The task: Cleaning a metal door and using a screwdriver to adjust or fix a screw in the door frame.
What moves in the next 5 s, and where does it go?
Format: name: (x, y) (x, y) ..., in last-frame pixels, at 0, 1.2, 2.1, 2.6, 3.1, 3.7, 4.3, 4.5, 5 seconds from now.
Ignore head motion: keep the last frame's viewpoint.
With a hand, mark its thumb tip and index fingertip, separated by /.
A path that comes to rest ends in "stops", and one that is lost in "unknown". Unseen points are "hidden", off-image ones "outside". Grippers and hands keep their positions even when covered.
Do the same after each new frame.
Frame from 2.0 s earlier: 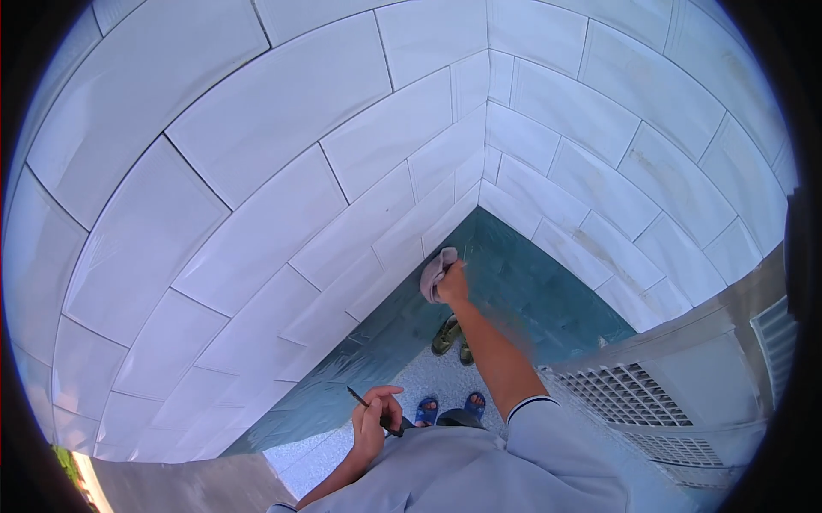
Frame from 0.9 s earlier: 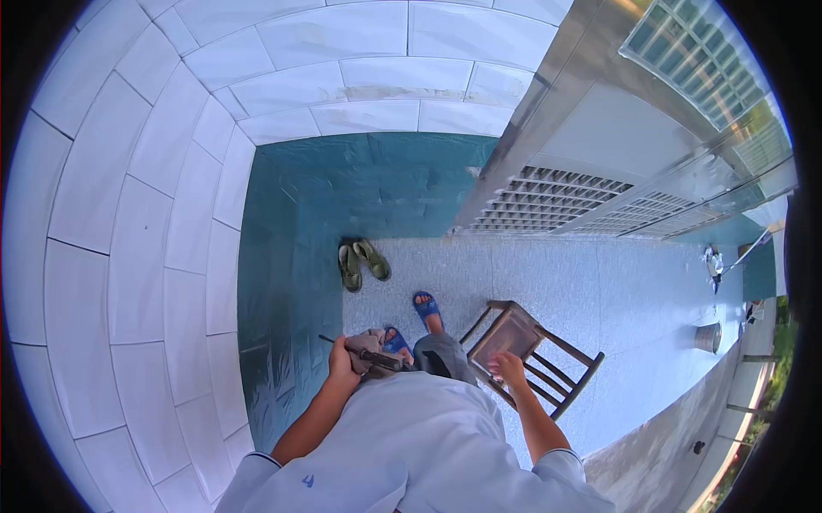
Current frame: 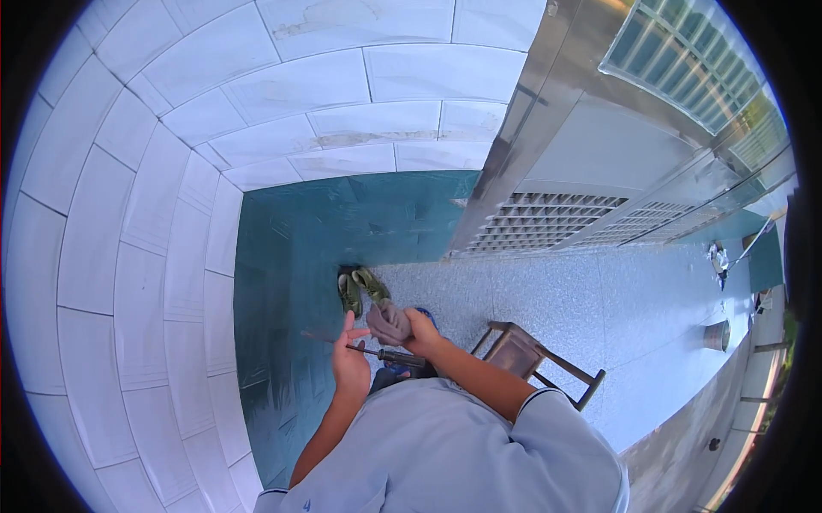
gray cleaning cloth: (388, 322) (442, 261) (480, 211) (468, 235) (501, 169) (500, 230) (599, 82) (592, 76) (617, 48)
black-handled flathead screwdriver: (372, 351) (343, 346) (354, 355) (346, 393) (356, 372) (350, 360) (382, 333) (385, 332) (397, 329)
left hand: (338, 334)/(361, 332) (320, 334)/(337, 342) (337, 332)/(353, 348) (324, 375)/(341, 385) (335, 351)/(352, 364) (322, 339)/(339, 349) (356, 312)/(373, 322) (359, 313)/(374, 322) (370, 307)/(385, 314)
right hand: (403, 309)/(387, 307) (441, 256)/(445, 263) (490, 208)/(492, 202) (469, 239)/(472, 231) (478, 177)/(488, 171) (517, 227)/(519, 223) (559, 80)/(568, 58) (536, 74)/(542, 53) (569, 44)/(572, 23)

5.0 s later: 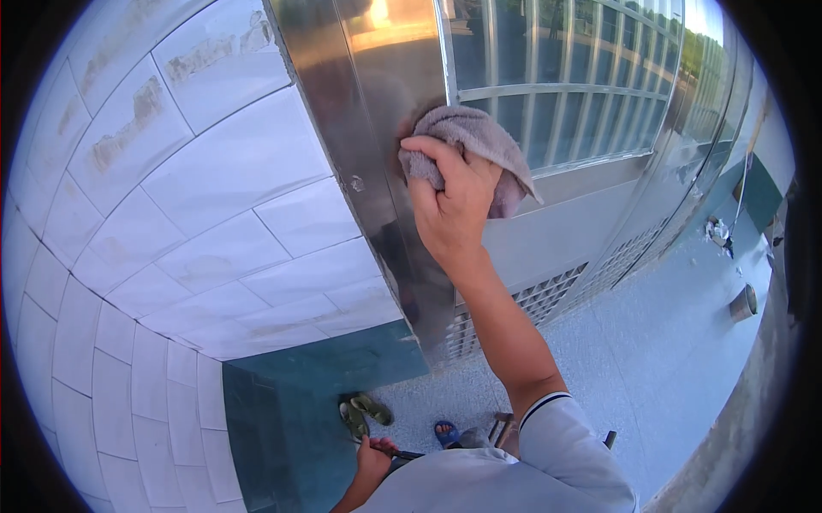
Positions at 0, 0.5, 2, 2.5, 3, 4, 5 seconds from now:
gray cleaning cloth: (470, 151) (432, 375) (466, 325) (511, 210) (491, 220) (425, 364) (520, 171)
black-handled flathead screwdriver: (389, 451) (390, 424) (427, 335) (409, 358) (415, 362) (400, 368) (383, 374)
left hand: (361, 437)/(374, 441) (367, 402)/(388, 395) (431, 324)/(451, 338) (411, 346)/(434, 355) (418, 348)/(442, 357) (399, 347)/(421, 350) (368, 361)/(398, 382)
right hand: (417, 180)/(407, 158) (436, 368)/(432, 365) (469, 340)/(462, 318) (489, 229)/(516, 214) (461, 240)/(466, 227) (421, 389)/(409, 367) (517, 190)/(534, 161)

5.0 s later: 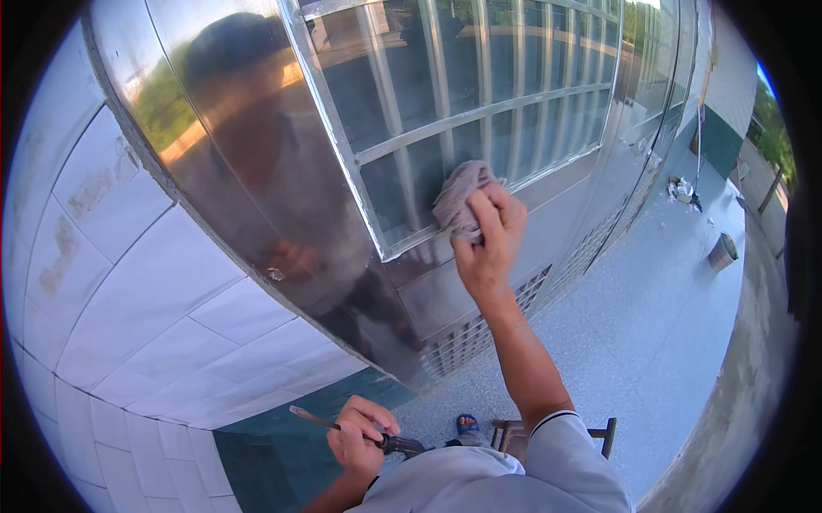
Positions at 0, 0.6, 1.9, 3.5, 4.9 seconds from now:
gray cleaning cloth: (462, 200) (410, 286) (432, 342) (436, 334) (437, 330)
black-handled flathead screwdriver: (360, 433) (374, 430) (411, 330) (416, 332) (420, 327)
left hand: (342, 425)/(377, 436) (363, 422)/(400, 430) (396, 305)/(423, 315) (400, 308)/(424, 314) (401, 303)/(428, 307)
right hand: (463, 220)/(476, 188) (422, 312)/(407, 286) (434, 383)/(422, 384) (429, 380)/(435, 357) (431, 375)/(438, 353)

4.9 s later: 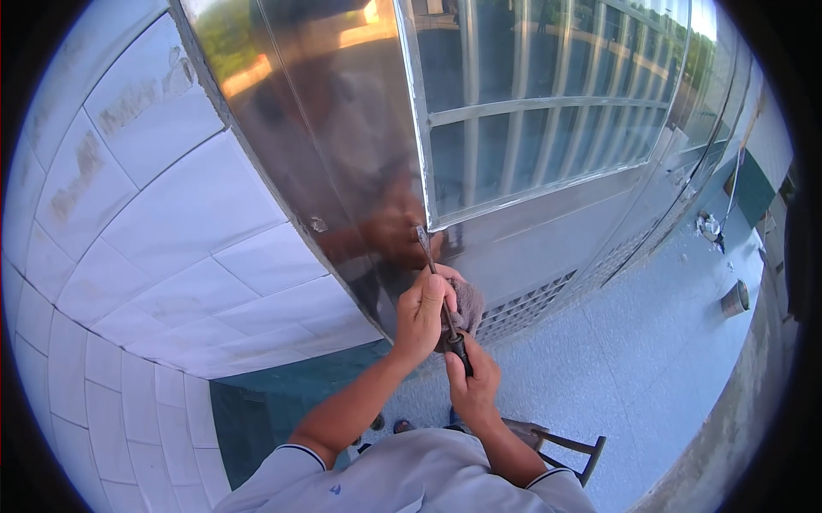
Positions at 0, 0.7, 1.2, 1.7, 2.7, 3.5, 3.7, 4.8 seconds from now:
gray cleaning cloth: (465, 310) (467, 318) (475, 316) (474, 315) (472, 322) (500, 300) (497, 313) (454, 328)
black-handled flathead screwdriver: (446, 305) (448, 313) (455, 309) (457, 310) (453, 317) (488, 279) (487, 282) (584, 327)
left hand: (435, 277)/(458, 286) (442, 288)/(459, 297) (452, 284)/(467, 291) (452, 283)/(466, 296) (448, 290)/(462, 307) (493, 261)/(500, 282) (493, 269)/(496, 292) (457, 293)/(477, 279)
right hand: (446, 355)/(457, 335) (449, 360)/(458, 341) (453, 358)/(463, 340) (457, 356)/(464, 336) (450, 361)/(462, 342) (469, 334)/(466, 327) (466, 340)/(464, 330) (577, 349)/(563, 342)

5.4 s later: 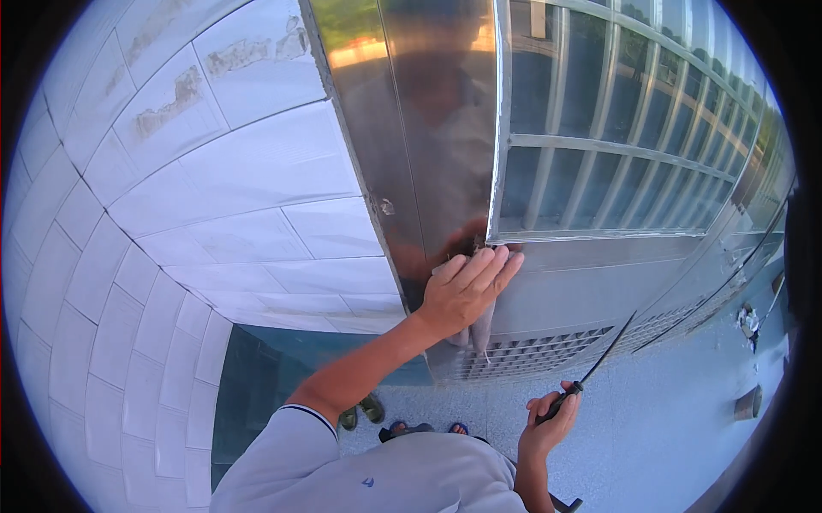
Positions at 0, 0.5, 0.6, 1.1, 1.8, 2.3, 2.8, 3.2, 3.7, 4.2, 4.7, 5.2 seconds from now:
gray cleaning cloth: (474, 327) (409, 399) (403, 389) (393, 365) (391, 368) (397, 364) (396, 364) (392, 364) (394, 363) (394, 360) (391, 364) (395, 368)
black-handled flathead screwdriver: (591, 372) (450, 325) (439, 314) (430, 302) (429, 304) (430, 301) (428, 304) (427, 303) (426, 304) (423, 297) (421, 295) (425, 301)
left hand: (497, 283)/(515, 261) (426, 360)/(442, 343) (426, 336)/(441, 315) (426, 311)/(437, 314) (422, 314)/(429, 323) (422, 313)/(430, 322) (421, 316)/(429, 326) (420, 312)/(429, 321) (418, 312)/(427, 322) (416, 305)/(430, 316) (416, 301)/(429, 312) (421, 310)/(431, 322)
right hand: (576, 394)/(563, 384) (444, 381)/(452, 365) (432, 372)/(441, 354) (420, 361)/(432, 341) (414, 366)/(426, 347) (416, 360)/(428, 341) (415, 366)/(426, 346) (412, 365)/(423, 346) (411, 366)/(422, 347) (410, 359)/(423, 339) (411, 354)/(423, 333) (414, 361)/(423, 340)

